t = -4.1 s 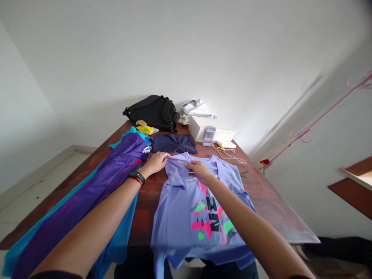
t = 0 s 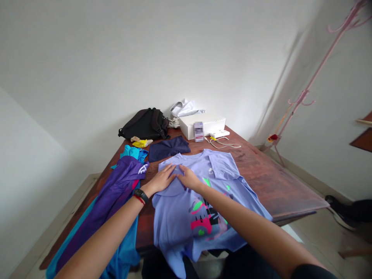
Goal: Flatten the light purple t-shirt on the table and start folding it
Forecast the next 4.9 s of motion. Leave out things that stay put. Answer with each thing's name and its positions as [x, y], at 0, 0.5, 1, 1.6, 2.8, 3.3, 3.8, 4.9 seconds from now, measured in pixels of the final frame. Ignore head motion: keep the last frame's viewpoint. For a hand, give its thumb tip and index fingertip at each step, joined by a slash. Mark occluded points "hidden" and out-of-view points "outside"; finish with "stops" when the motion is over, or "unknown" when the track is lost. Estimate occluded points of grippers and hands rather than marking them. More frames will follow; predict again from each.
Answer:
left hand: [175, 176]/[176, 167] [176, 177]/[174, 167] [187, 182]/[186, 171] [178, 166]/[179, 168] [229, 170]/[230, 171] [230, 174]/[224, 172] [188, 164]/[188, 161] [163, 164]/[163, 165]
right hand: [177, 176]/[175, 165] [180, 188]/[173, 174] [206, 182]/[201, 174] [221, 179]/[220, 179] [248, 176]/[245, 179] [248, 184]/[243, 184] [241, 179]/[236, 179] [182, 181]/[180, 176]

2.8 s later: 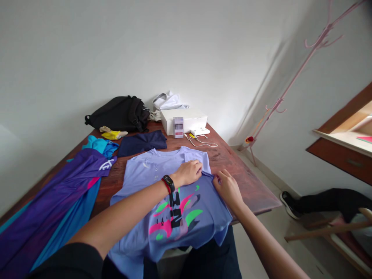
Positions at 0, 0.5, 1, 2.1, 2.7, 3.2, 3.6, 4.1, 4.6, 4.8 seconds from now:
left hand: [200, 170]/[201, 171] [201, 174]/[196, 171] [161, 161]/[162, 159] [132, 160]/[133, 162] [130, 160]/[134, 159] [125, 178]/[125, 170] [122, 199]/[123, 189] [116, 200]/[123, 199] [118, 202]/[122, 193] [135, 198]/[138, 193]
right hand: [217, 177]/[214, 180] [216, 185]/[212, 185] [209, 180]/[205, 179] [149, 181]/[148, 175] [131, 196]/[132, 193] [127, 194]/[125, 190] [124, 162]/[127, 161] [123, 163]/[127, 162] [133, 162]/[138, 160] [139, 166]/[143, 164]

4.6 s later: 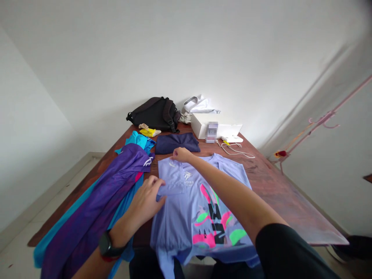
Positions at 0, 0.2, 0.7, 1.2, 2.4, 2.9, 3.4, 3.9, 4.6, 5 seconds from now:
light purple printed t-shirt: [209, 205] [209, 205] [210, 205] [209, 204] [210, 207] [210, 206] [213, 212] [215, 213] [216, 213] [218, 216]
left hand: [164, 196]/[166, 189] [178, 196]/[180, 192] [177, 194]/[176, 194] [183, 176]/[183, 169] [189, 175]/[184, 163] [168, 231]/[171, 208] [204, 246]/[205, 230] [266, 227]/[254, 230] [255, 205]/[250, 210] [267, 259]/[244, 231]
right hand: [170, 159]/[173, 158] [176, 164]/[179, 163] [180, 165]/[180, 165] [182, 158]/[184, 157] [224, 181]/[223, 169] [272, 233]/[284, 243] [272, 221]/[277, 227] [257, 207]/[257, 207] [266, 233]/[273, 245] [249, 200]/[249, 203]

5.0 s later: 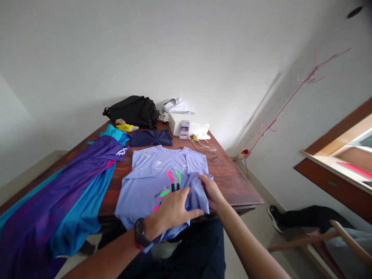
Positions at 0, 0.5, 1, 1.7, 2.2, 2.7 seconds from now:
left hand: [201, 210]/[191, 197] [185, 190]/[187, 193] [189, 193]/[192, 195] [191, 187]/[189, 191] [164, 206]/[173, 197] [122, 224]/[127, 221]
right hand: [196, 174]/[197, 178] [188, 193]/[188, 181] [191, 192]/[189, 189] [196, 192]/[188, 185] [222, 189]/[209, 178] [246, 187]/[238, 183]

